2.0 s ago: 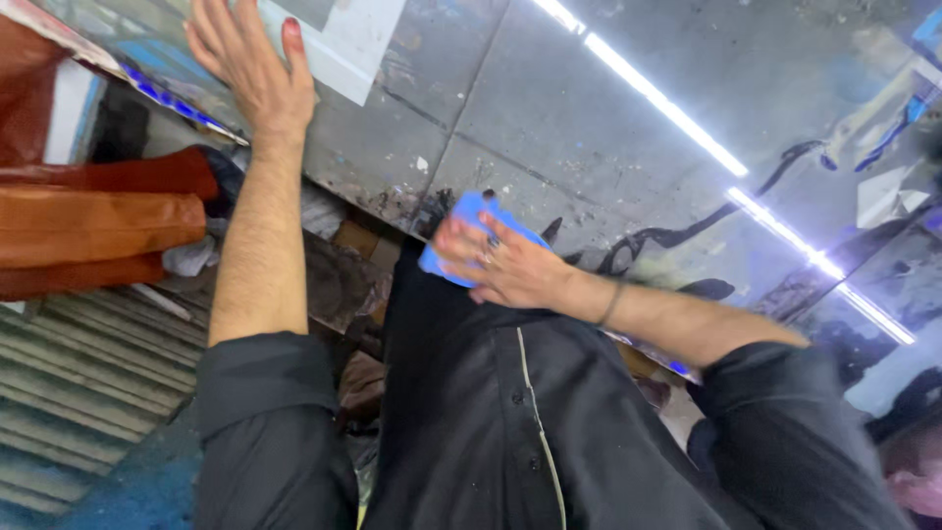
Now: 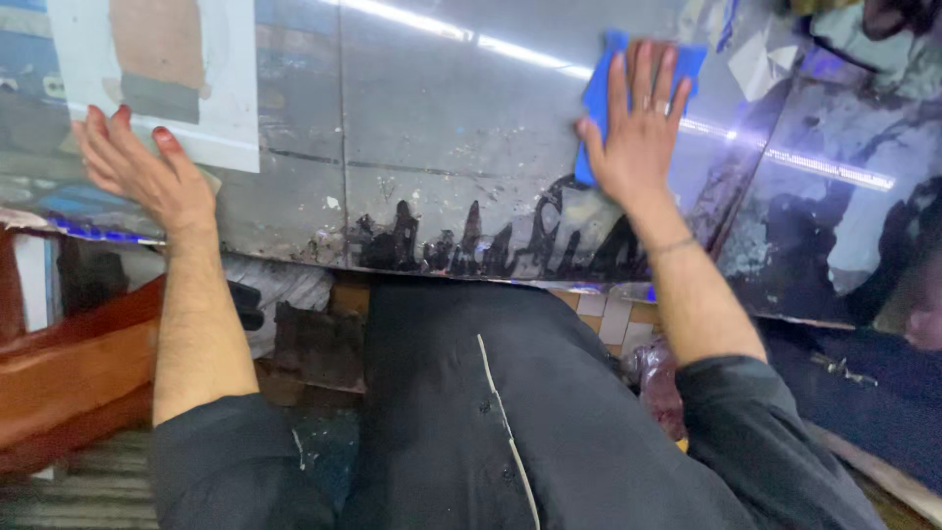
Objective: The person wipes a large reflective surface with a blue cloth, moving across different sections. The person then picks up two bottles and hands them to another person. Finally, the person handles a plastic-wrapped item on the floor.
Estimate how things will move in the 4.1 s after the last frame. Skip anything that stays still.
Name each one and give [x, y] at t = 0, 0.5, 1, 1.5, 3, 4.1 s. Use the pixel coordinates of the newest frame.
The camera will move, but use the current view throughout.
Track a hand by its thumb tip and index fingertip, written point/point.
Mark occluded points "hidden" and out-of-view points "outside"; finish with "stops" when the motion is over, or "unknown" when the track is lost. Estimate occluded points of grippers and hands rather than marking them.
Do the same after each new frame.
blue cloth: [636, 100] [678, 36] hidden hidden [758, 257] [885, 226]
left hand: [154, 128]/[119, 102] [162, 125]/[117, 106] [161, 129]/[118, 111] [166, 132]/[132, 109] [179, 127]/[134, 104] [180, 125]/[133, 110]
right hand: [581, 114]/[624, 44] [620, 54]/outside unknown

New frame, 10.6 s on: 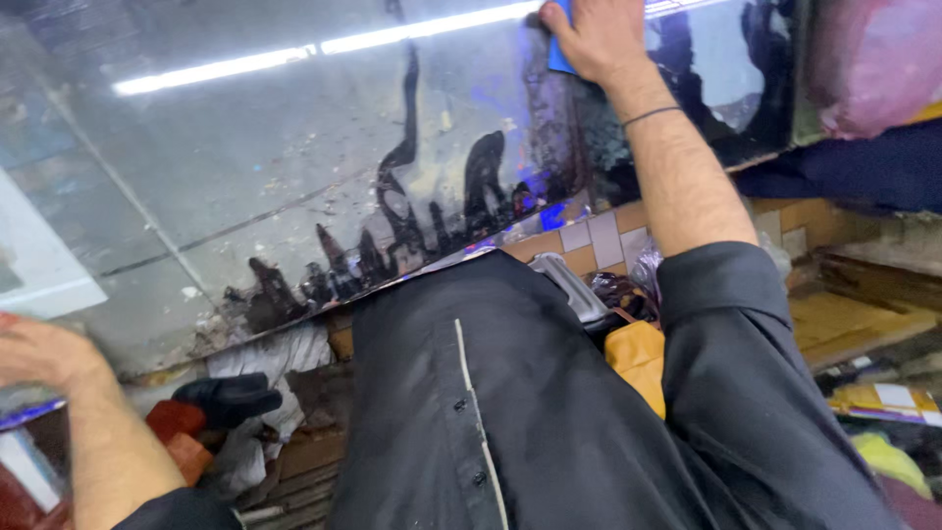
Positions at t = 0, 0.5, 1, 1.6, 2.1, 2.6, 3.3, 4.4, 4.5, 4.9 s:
blue cloth: hidden [741, 78] [577, 164] [416, 123] [183, 236] outside [360, 249] outside outside outside

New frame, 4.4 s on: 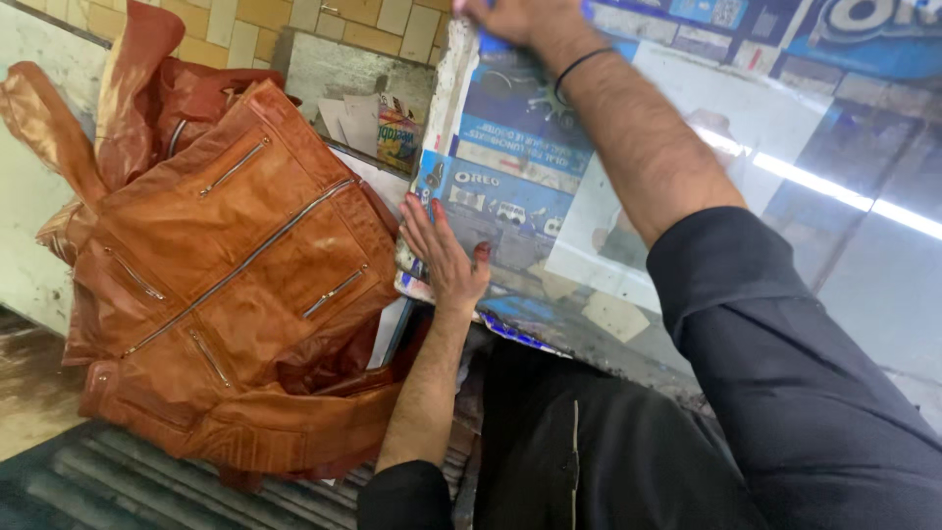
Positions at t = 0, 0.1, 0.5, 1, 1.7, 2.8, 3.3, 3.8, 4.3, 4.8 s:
blue cloth: [534, 112] [486, 69] [571, 198] outside [468, 284] outside [844, 417] outside outside outside
left hand: [484, 242]/[430, 198] [476, 252]/[424, 205] [449, 265]/[411, 224] [472, 258]/[435, 213] [470, 348]/[436, 321] [644, 286]/[642, 254] [666, 304]/[639, 258] outside outside outside

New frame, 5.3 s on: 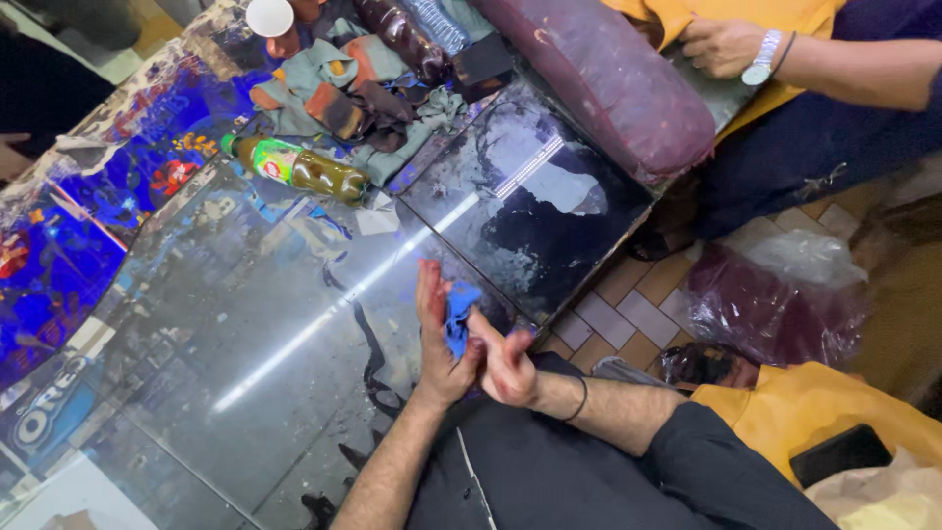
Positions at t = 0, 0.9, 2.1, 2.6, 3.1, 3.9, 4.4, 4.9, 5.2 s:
blue cloth: [461, 317] [458, 303] [379, 126] stops
green-labelled bottle of yellowish liquid: [299, 168] [299, 168] [297, 172] [316, 211] [475, 330] [483, 392] [484, 426] [472, 444] [484, 447]
dark liquid bottle: [405, 37] [405, 37] outside [525, 191] [521, 279] [536, 419] [548, 456] [535, 466] [554, 465]
left hand: [488, 344]/[448, 284] [431, 307]/[417, 242] [326, 169]/[281, 191] [362, 233]/[322, 212] [464, 375]/[494, 315] [441, 402]/[503, 388] [445, 435]/[508, 415] [437, 463]/[505, 416] [450, 462]/[507, 445]
right hand: [531, 332]/[451, 288] [468, 294]/[461, 263] [398, 58]/[414, 19] [506, 241]/[530, 207] [506, 349]/[518, 311] [615, 401]/[601, 361] [598, 469]/[617, 438] [585, 461]/[607, 454] [595, 443]/[594, 387]

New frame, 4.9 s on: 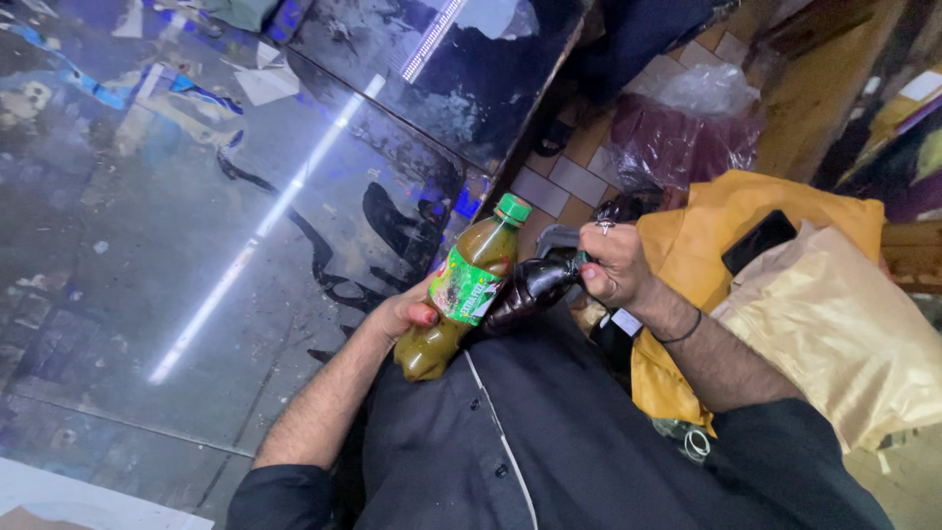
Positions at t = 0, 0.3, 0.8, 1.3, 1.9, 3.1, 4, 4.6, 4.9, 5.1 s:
green-labelled bottle of yellowish liquid: [461, 290] [474, 291] [481, 311] [469, 287] [482, 230] [478, 226] [513, 83] [517, 41] outside hidden
dark liquid bottle: [530, 291] [547, 292] [563, 305] [557, 265] [524, 149] [476, 129] [563, 26] outside outside hidden
left hand: [429, 318]/[483, 265] [441, 315]/[493, 290] [455, 334]/[505, 298] [437, 319]/[490, 269] [489, 287]/[488, 204] [485, 267]/[452, 184] [528, 121]/[487, 66] [544, 84]/[492, 23] [563, 41]/outside [541, 59]/[513, 11]
right hand: [582, 265]/[598, 261] [605, 221]/[582, 182] [561, 255]/[580, 220] [609, 222]/[579, 184] [521, 293]/[524, 175] [505, 242]/[515, 176] [563, 132]/[564, 111] [557, 98]/[562, 76] [596, 40]/outside [592, 60]/[606, 31]

